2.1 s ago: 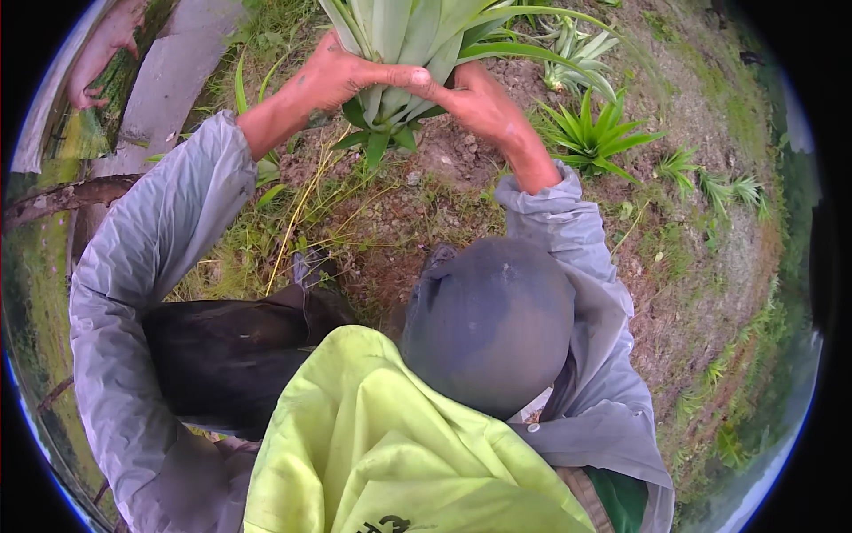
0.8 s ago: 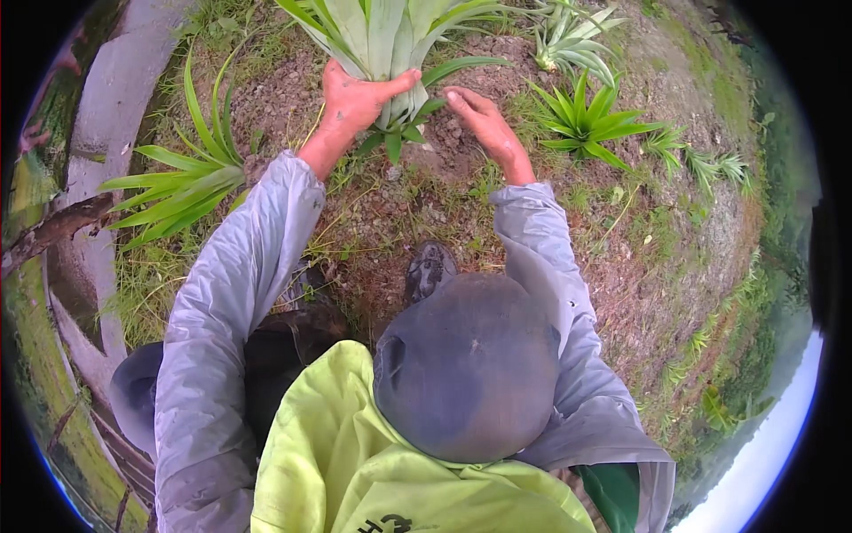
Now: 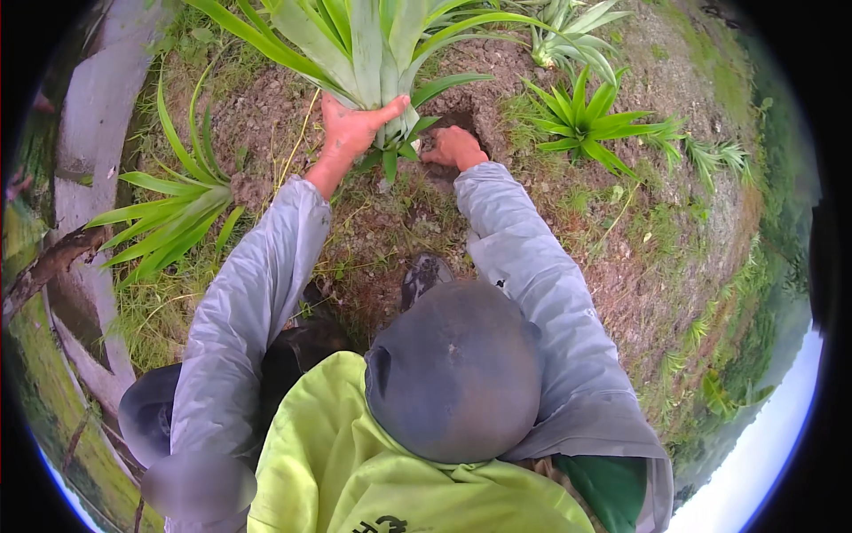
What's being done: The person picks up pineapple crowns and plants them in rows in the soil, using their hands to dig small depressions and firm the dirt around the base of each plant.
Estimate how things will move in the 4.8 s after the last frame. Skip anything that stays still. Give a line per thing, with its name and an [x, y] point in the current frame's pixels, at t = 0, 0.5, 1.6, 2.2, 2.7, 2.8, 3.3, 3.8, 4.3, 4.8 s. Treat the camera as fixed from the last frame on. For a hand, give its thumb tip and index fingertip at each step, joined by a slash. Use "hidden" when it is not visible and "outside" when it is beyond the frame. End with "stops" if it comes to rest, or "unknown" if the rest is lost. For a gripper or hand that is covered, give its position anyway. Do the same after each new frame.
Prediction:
large green pineapple crown: [374, 60] [435, 69] [450, 78] [460, 87] [455, 82] [453, 78] [452, 78] [458, 91] [448, 102] [444, 110]
left hand: [408, 96]/[389, 74] [459, 102]/[432, 82] [463, 114]/[435, 87] [468, 126]/[442, 96] [462, 119]/[443, 94] [457, 113]/[436, 88] [435, 106]/[431, 93] [450, 115]/[435, 88] [446, 126]/[439, 105] [441, 123]/[435, 109]
right hand: [422, 157]/[432, 135] [446, 206]/[451, 174] [456, 152]/[480, 133] [454, 149]/[489, 125] [436, 124]/[487, 108] [435, 117]/[491, 104] [419, 118]/[462, 82] [435, 129]/[468, 99] [430, 138]/[454, 108] [427, 142]/[456, 108]

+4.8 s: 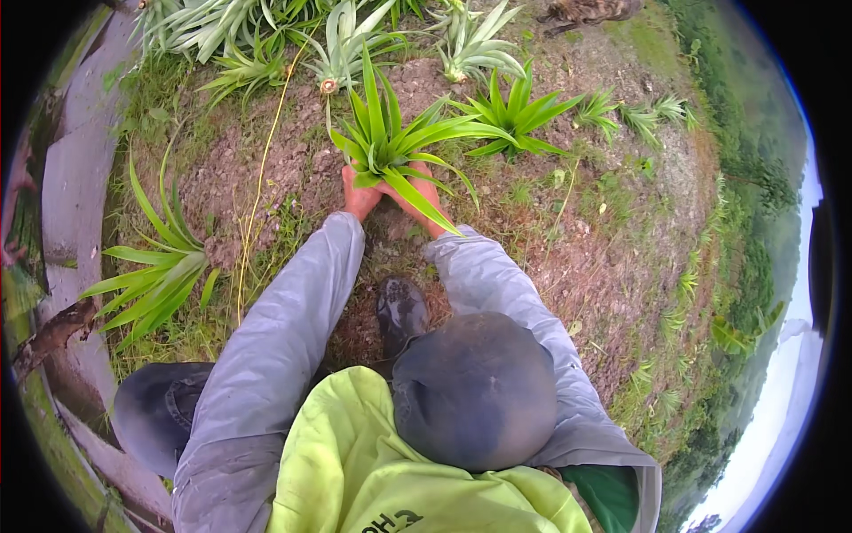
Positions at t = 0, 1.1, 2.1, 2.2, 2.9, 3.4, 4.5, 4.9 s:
large green pineapple crown: [386, 152] [386, 164] [385, 169] [382, 169] [375, 173] [395, 164] [376, 169] [382, 165]
left hand: [386, 164]/[379, 154] [401, 183]/[389, 164] [402, 177]/[392, 161] [402, 176]/[391, 161] [358, 161]/[380, 153] [390, 167]/[391, 152] [380, 178]/[385, 169] [400, 168]/[395, 155]
right hand: [375, 182]/[395, 147] [426, 177]/[419, 156] [415, 124]/[426, 91] [409, 122]/[421, 87] [389, 157]/[380, 144] [391, 160]/[378, 146] [400, 102]/[409, 74] [420, 117]/[433, 96]

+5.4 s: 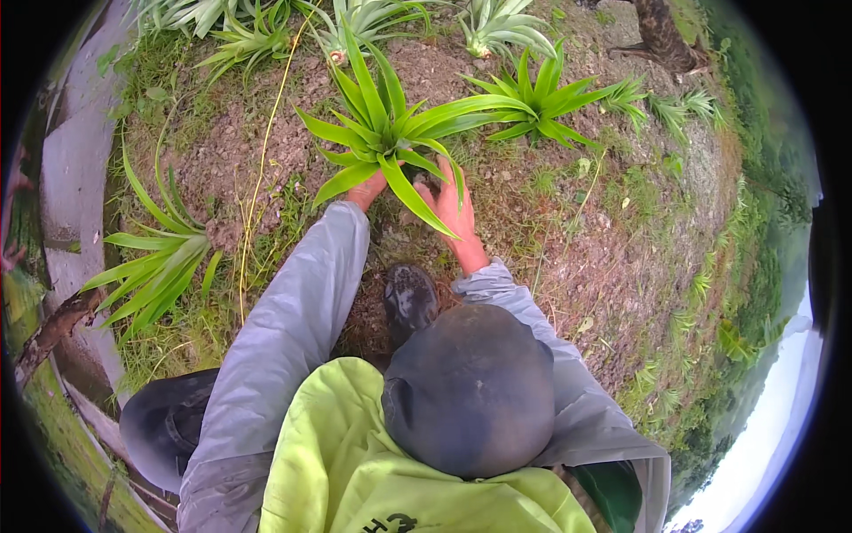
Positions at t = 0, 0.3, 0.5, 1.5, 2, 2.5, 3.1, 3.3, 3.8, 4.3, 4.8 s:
left hand: [409, 157]/[397, 134] [406, 159]/[395, 136] [411, 156]/[400, 134] [408, 157]/[410, 131] [406, 153]/[401, 130] [392, 153]/[381, 138] [396, 152]/[387, 138] [395, 152]/[388, 140] [386, 151]/[383, 143] [384, 149]/[383, 137] [393, 156]/[380, 130]
right hand: [425, 181]/[446, 156] [417, 199]/[427, 171] [416, 182]/[419, 160] [405, 194]/[423, 161] [407, 178]/[408, 166] [385, 175]/[388, 156] [387, 178]/[422, 136] [371, 168]/[412, 118] [362, 158]/[396, 116] [365, 152]/[396, 122] [367, 142]/[396, 117]

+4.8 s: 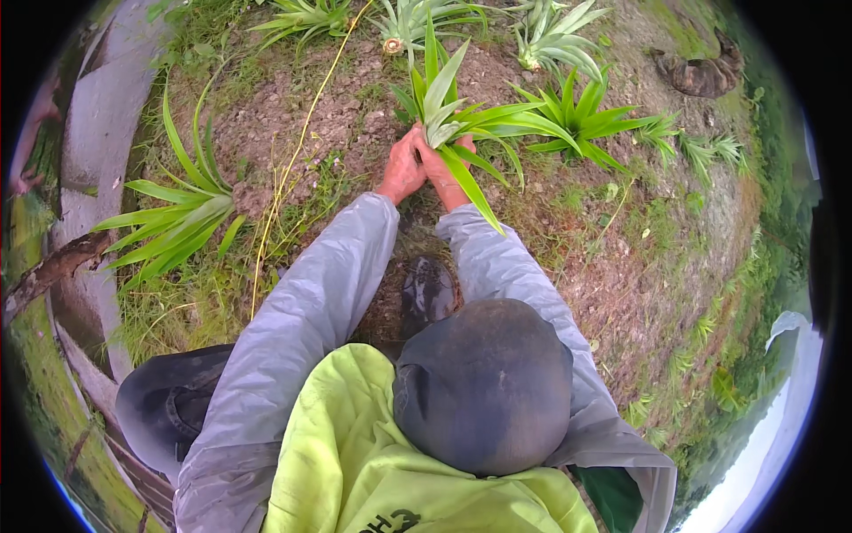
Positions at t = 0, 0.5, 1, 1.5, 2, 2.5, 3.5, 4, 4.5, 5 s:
large green pineapple crown: [442, 124] [445, 125] [447, 124] [445, 122] [450, 124] [445, 126] [431, 139] stops
left hand: [439, 152]/[430, 126] [422, 161]/[400, 108] [386, 128]/[361, 112] [424, 148]/[404, 131] [388, 151]/[363, 134] [416, 166]/[391, 148] [404, 164]/[400, 138] [408, 152]/[411, 136] [405, 157]/[398, 146] [409, 156]/[408, 139]
right hand: [417, 134]/[448, 116] [427, 134]/[446, 123] [424, 132]/[446, 120] [423, 132]/[446, 120] [424, 133]/[444, 123] [421, 136]/[444, 123] [413, 198]/[430, 176] [413, 172]/[421, 155] [410, 162]/[413, 157] [410, 184]/[431, 162]

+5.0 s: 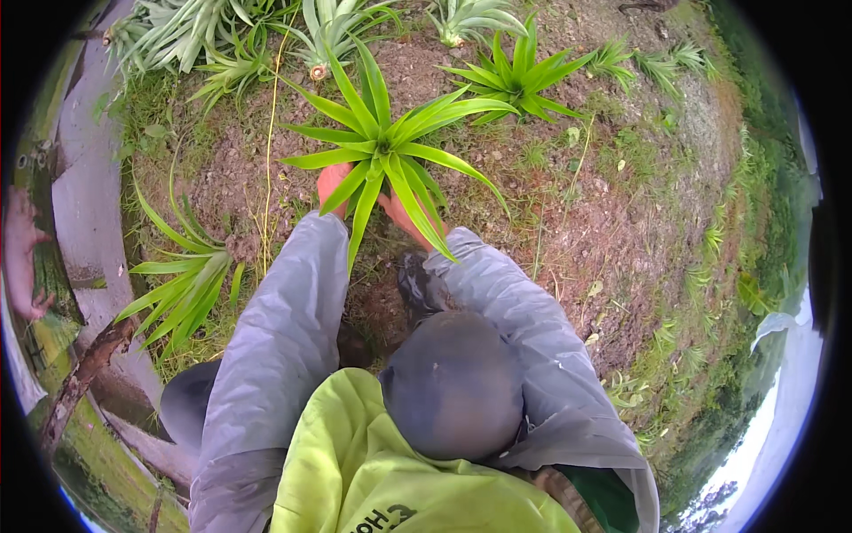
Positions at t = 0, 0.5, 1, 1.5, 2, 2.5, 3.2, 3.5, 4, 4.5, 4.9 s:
green pineapple crown: [515, 84] [515, 84] [515, 84] [515, 84] [515, 84] [515, 84] [516, 79] [527, 73] [540, 55] [537, 42] [548, 21]
left hand: [368, 166]/[362, 150] [291, 282]/[256, 237] [424, 320]/[330, 271] [689, 216]/[631, 185] [608, 191]/[564, 190] [529, 128]/[495, 132] [520, 88]/[491, 90] [523, 83]/[496, 88] [524, 56]/[496, 60] [521, 50]/[493, 51] [522, 73]/[483, 72]
right hand: [375, 192]/[386, 167] [620, 319]/[625, 306] [740, 316]/[731, 314] [794, 220]/[785, 216] [712, 116]/[697, 102] [549, 95]/[541, 78] [527, 80]/[523, 79] [544, 66]/[537, 67] [577, 60]/[553, 39] [571, 69]/[554, 63] [572, 49]/[557, 48]

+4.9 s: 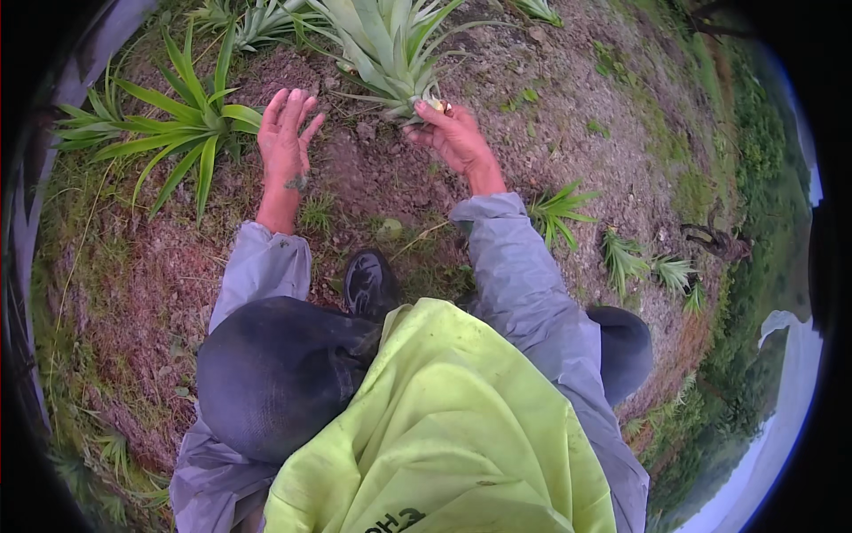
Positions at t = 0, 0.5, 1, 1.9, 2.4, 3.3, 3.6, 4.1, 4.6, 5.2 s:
green pineapple crown: [390, 56] [350, 77] [344, 84] [302, 109] [310, 105] [386, 134] [382, 136] [383, 146] stops
left hand: [297, 92]/[291, 88] [338, 90]/[326, 80] [349, 85]/[331, 83] [311, 116]/[290, 107] [322, 118]/[303, 109] [393, 161]/[383, 145] [387, 167]/[379, 151] stops
right hand: [418, 105]/[409, 104] [376, 137]/[374, 134] [375, 149]/[375, 145] [363, 185]/[367, 162] [383, 199]/[392, 192] [392, 214]/[394, 195] [389, 217]/[393, 194] [373, 202]/[390, 179] [385, 203]/[394, 190] [419, 207]/[440, 191]

